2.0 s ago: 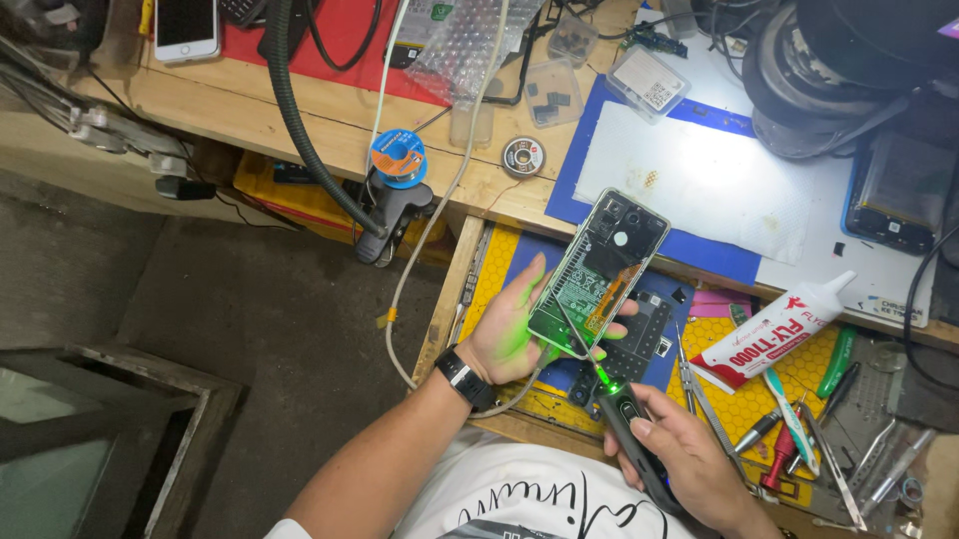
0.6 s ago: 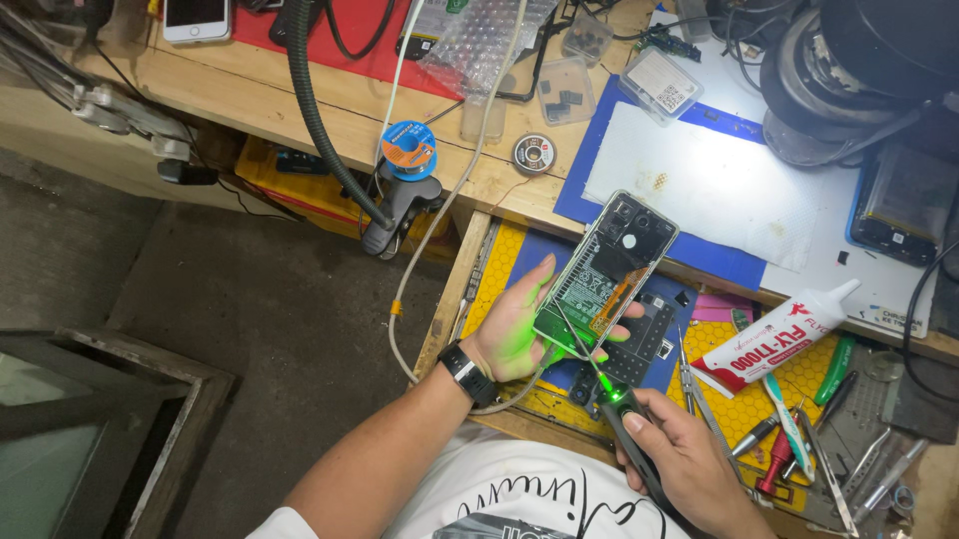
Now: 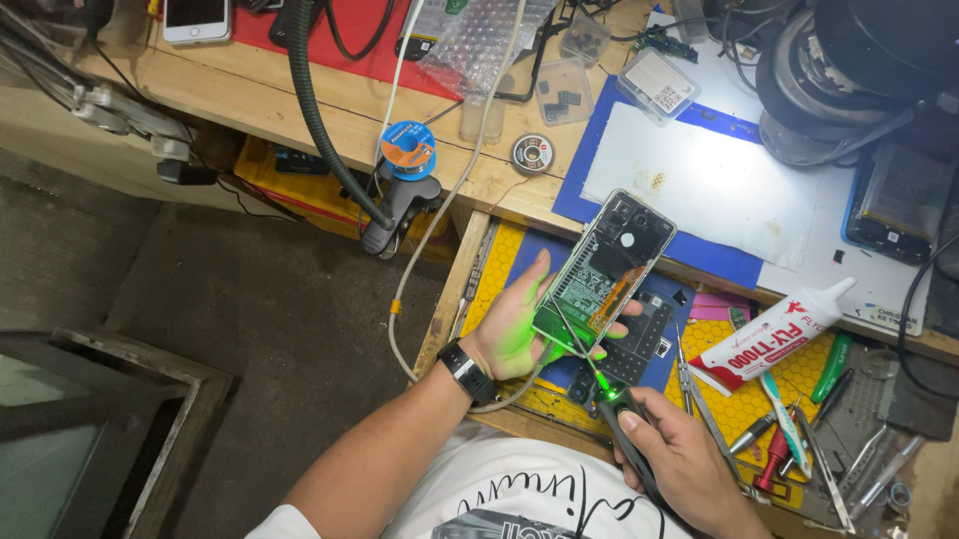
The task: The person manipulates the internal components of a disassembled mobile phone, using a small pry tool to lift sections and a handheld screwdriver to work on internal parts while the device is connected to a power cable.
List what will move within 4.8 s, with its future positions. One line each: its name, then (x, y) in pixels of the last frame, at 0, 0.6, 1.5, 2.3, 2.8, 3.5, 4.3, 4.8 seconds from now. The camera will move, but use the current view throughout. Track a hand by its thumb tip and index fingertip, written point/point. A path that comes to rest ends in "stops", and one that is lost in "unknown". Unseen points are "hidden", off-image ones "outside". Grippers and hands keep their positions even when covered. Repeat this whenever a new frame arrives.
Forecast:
black rotary tool with green light: (625, 428) (626, 421) (619, 414) (616, 408) (614, 403) (615, 402) (613, 397) (629, 386)
right hand: (628, 417)/(613, 411) (629, 408)/(609, 404) (625, 399)/(604, 399) (621, 392)/(601, 392) (620, 392)/(599, 390) (620, 390)/(600, 391) (618, 385)/(598, 388) (637, 376)/(615, 375)

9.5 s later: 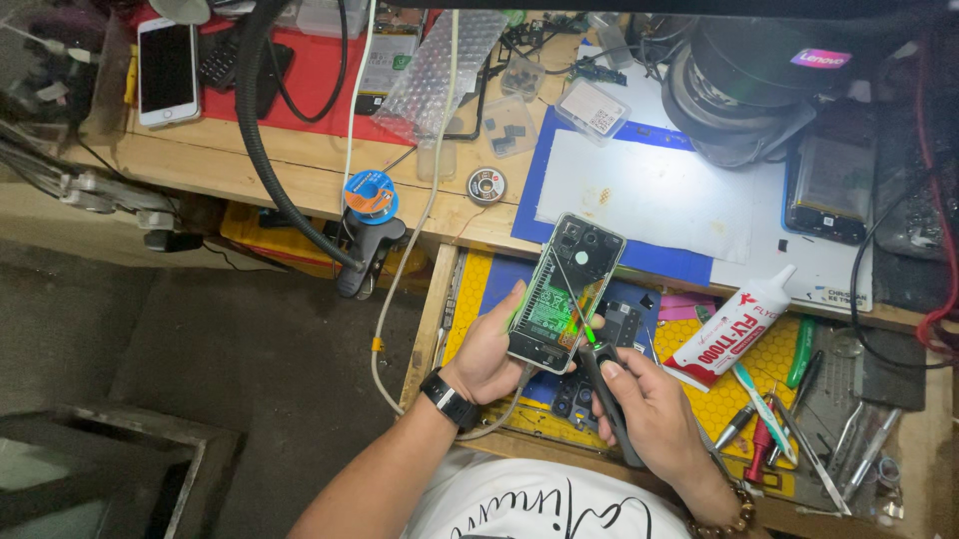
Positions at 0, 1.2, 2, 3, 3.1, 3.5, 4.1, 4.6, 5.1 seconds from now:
black rotary tool with green light: (602, 383) (601, 378) (600, 369) (593, 372) (591, 375) (594, 370) (606, 362) (637, 367) (661, 369)
right hand: (610, 368)/(592, 369) (608, 363)/(590, 369) (605, 356)/(590, 371) (597, 356)/(580, 368) (596, 357)/(579, 367) (598, 354)/(582, 369) (613, 343)/(595, 362) (643, 354)/(627, 366) (665, 360)/(647, 359)

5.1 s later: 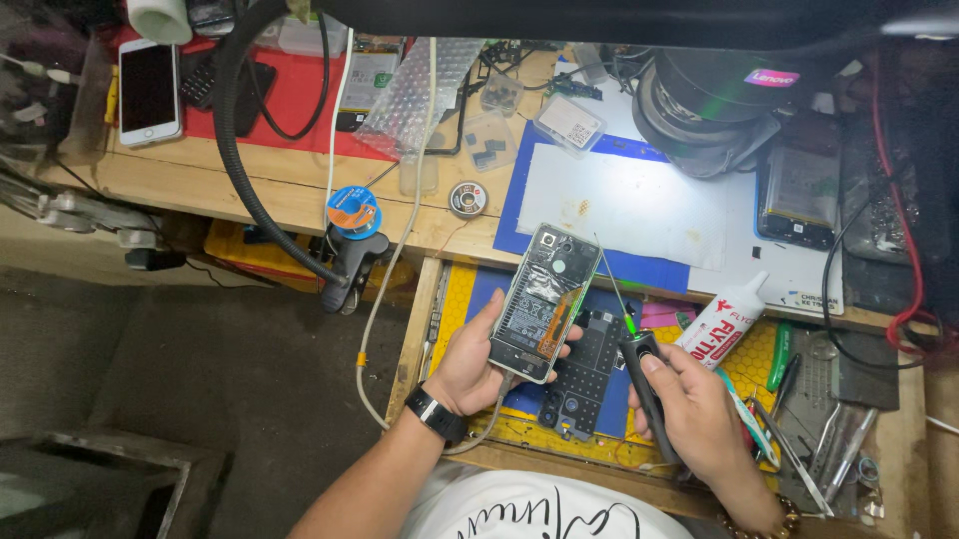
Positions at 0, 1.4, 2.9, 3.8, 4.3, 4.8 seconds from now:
black rotary tool with green light: (644, 374) (666, 343) (672, 397) (621, 439) (620, 443) (634, 436)
left hand: (496, 288)/(559, 298) (498, 288)/(560, 297) (494, 285)/(543, 295) (516, 325)/(520, 307) (521, 329)/(528, 334) (515, 327)/(503, 283)
right hand: (648, 365)/(631, 364) (655, 328)/(651, 348) (684, 384)/(659, 390) (624, 430)/(605, 416) (617, 439)/(602, 423) (645, 429)/(616, 417)

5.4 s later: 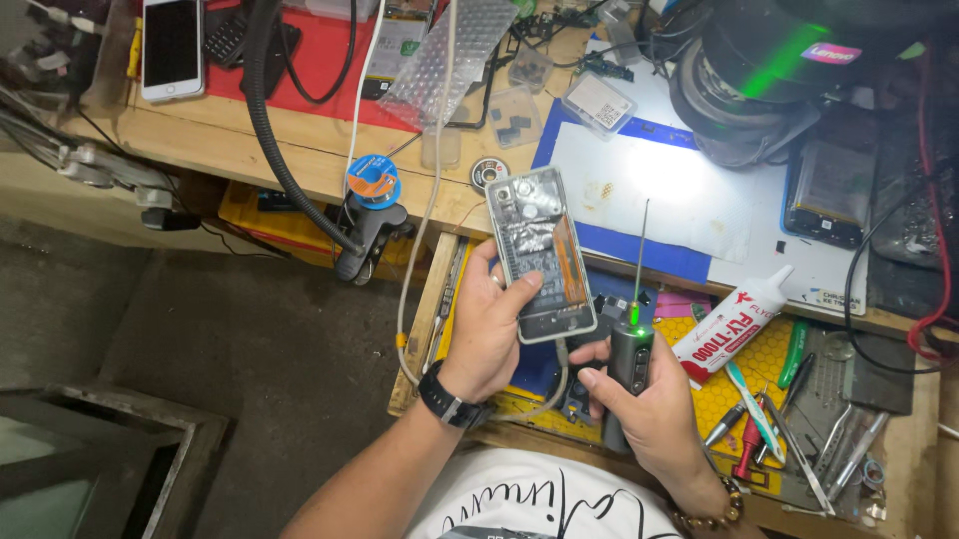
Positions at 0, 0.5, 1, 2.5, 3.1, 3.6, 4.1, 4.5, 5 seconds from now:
opened smartphone with exposed battery: (541, 255) (550, 134) (570, 168) (564, 187) stops
black rotary tool with green light: (629, 359) (635, 354) (643, 370) (611, 420) (608, 414) (606, 412) (600, 407) stops
gray charging cable with yellow tag: (400, 341) (415, 326) (467, 288) stops
left hand: (537, 273)/(520, 237) (551, 155)/(533, 122) (575, 192)/(554, 140) (503, 160)/(594, 150) stops
right hand: (588, 372)/(604, 344) (596, 357)/(611, 334) (645, 367)/(619, 355) (617, 410)/(598, 384) (612, 405)/(596, 379) (609, 405)/(593, 378) (603, 401)/(589, 376) (602, 401)/(587, 375) (598, 395)/(584, 375)

